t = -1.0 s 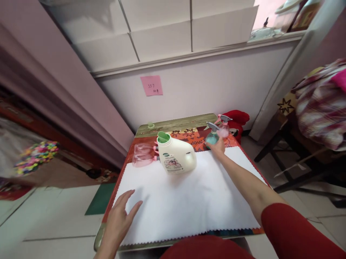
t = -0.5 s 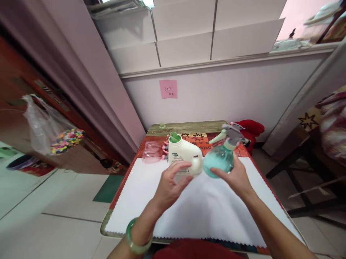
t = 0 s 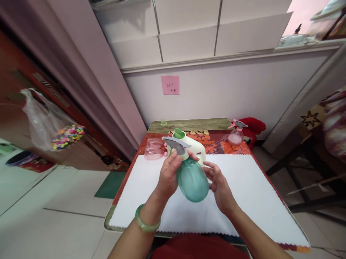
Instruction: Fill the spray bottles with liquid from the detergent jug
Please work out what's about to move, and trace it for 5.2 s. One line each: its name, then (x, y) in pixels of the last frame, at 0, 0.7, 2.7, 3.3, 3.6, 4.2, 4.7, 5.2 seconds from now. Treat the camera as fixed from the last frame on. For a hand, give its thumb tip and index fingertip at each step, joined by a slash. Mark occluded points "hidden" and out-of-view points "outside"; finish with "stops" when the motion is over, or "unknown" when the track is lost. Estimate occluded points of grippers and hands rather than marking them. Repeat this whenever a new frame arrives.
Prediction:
teal spray bottle body: (192, 181) (192, 180) (202, 129) (203, 127) (205, 126) (207, 124) (209, 122) (208, 119)
grey and pale green spray head: (176, 145) (166, 151) (139, 176) stops
left hand: (183, 157)/(192, 155) (176, 152)/(181, 153) (144, 175)/(150, 176) stops
right hand: (211, 172)/(199, 167) (194, 199)/(202, 169) (210, 125)/(209, 120) (209, 123)/(211, 118) unknown

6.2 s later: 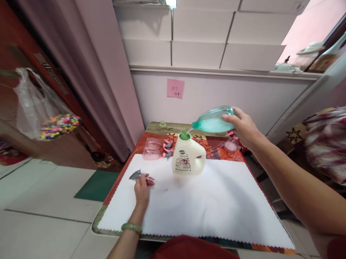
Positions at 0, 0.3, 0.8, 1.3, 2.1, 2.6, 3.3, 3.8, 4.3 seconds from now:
teal spray bottle body: (214, 120) (213, 119) (211, 119) (210, 118) (200, 119) (196, 118) (195, 116) (196, 117) (209, 135)
right hand: (221, 116)/(222, 110) (219, 116)/(221, 109) (217, 116)/(218, 109) (215, 114)/(217, 106) (201, 118)/(202, 103) (195, 119)/(195, 102) (192, 119)/(192, 102) (194, 119)/(194, 102) (216, 131)/(212, 128)

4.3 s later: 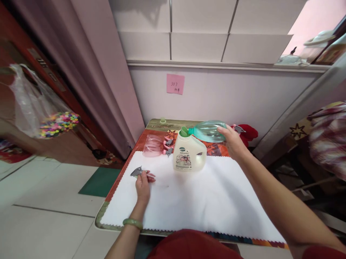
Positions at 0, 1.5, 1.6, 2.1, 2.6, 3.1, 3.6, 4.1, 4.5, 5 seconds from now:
teal spray bottle body: (209, 132) (196, 182) (195, 186) (194, 186) (194, 184) (190, 184) (186, 188) (183, 192) (177, 185) (146, 176)
grey and pale green spray head: (138, 172) (162, 157) (160, 158) (165, 159) (166, 158) (161, 157) (161, 158) (161, 160) (165, 156) (166, 163)
left hand: (144, 171)/(149, 172) (164, 154)/(177, 158) (162, 154)/(175, 158) (172, 159)/(184, 164) (171, 162)/(181, 163) (170, 160)/(179, 163) (169, 161)/(177, 165) (170, 162)/(175, 166) (180, 189)/(176, 177) (146, 179)/(141, 170)
right hand: (217, 128)/(213, 125) (191, 202)/(209, 175) (191, 204)/(209, 180) (188, 199)/(202, 182) (199, 197)/(200, 172) (186, 208)/(202, 171) (206, 177)/(181, 185) (187, 209)/(184, 182) (180, 196)/(180, 178) (194, 192)/(194, 190)

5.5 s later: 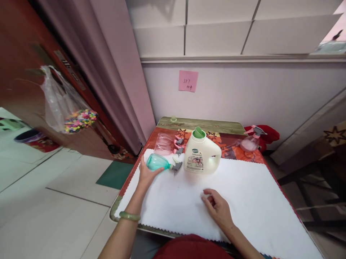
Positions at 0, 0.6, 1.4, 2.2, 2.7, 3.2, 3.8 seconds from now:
teal spray bottle body: (157, 163) (160, 156) (165, 149) stops
grey and pale green spray head: (176, 166) (176, 160) (180, 151) stops
pink spray bottle body: (249, 145) (249, 145) (249, 145) (250, 143) (254, 140) (241, 173) (208, 194)
grey and pink spray head: (256, 131) (256, 131) (256, 131) (257, 129) (264, 125) (249, 145) (190, 158)
left hand: (161, 167)/(144, 155) (163, 161)/(153, 147) (172, 156)/(154, 147) (178, 165)/(168, 157) (177, 167)/(168, 159) (188, 168)/(186, 159) (196, 165)/(204, 164)
right hand: (204, 198)/(204, 194) (204, 198)/(204, 193) (205, 197)/(206, 191) (243, 142)/(261, 141) (249, 139)/(263, 136) (235, 175)/(246, 158) (228, 185)/(203, 184)

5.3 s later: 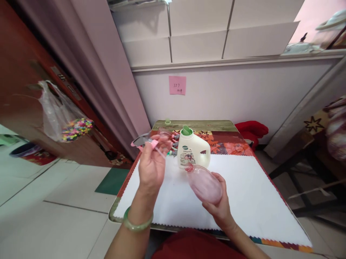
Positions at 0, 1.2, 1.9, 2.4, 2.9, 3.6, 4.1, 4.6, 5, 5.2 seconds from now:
pink spray bottle body: (205, 184) (209, 130) (207, 128) (209, 126) (211, 123) (213, 121) (212, 121) (212, 120) stops
grey and pink spray head: (145, 141) (149, 170) stops
left hand: (146, 141)/(157, 138) (153, 172)/(156, 165) stops
right hand: (202, 200)/(214, 175) (214, 134)/(217, 121) (211, 129)/(214, 118) (213, 127)/(215, 116) (214, 125)/(217, 113) (217, 123)/(219, 111) (216, 124)/(218, 111) (216, 122)/(218, 110) (214, 119)/(217, 108) (214, 120)/(216, 107)

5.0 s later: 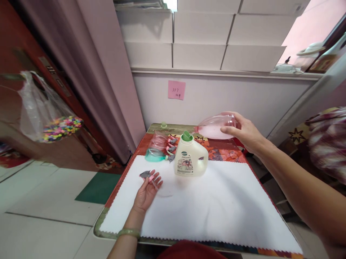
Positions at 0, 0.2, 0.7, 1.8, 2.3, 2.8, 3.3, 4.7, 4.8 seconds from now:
pink spray bottle body: (217, 127) (216, 126) (213, 125) (204, 122) (199, 121) (197, 121) (197, 120) (209, 139) (211, 143)
right hand: (219, 127)/(220, 116) (218, 127)/(220, 115) (215, 126)/(216, 114) (205, 124)/(204, 110) (200, 124)/(197, 110) (197, 126)/(193, 112) (196, 125)/(194, 110) (214, 137)/(211, 134) (216, 141)/(212, 139)

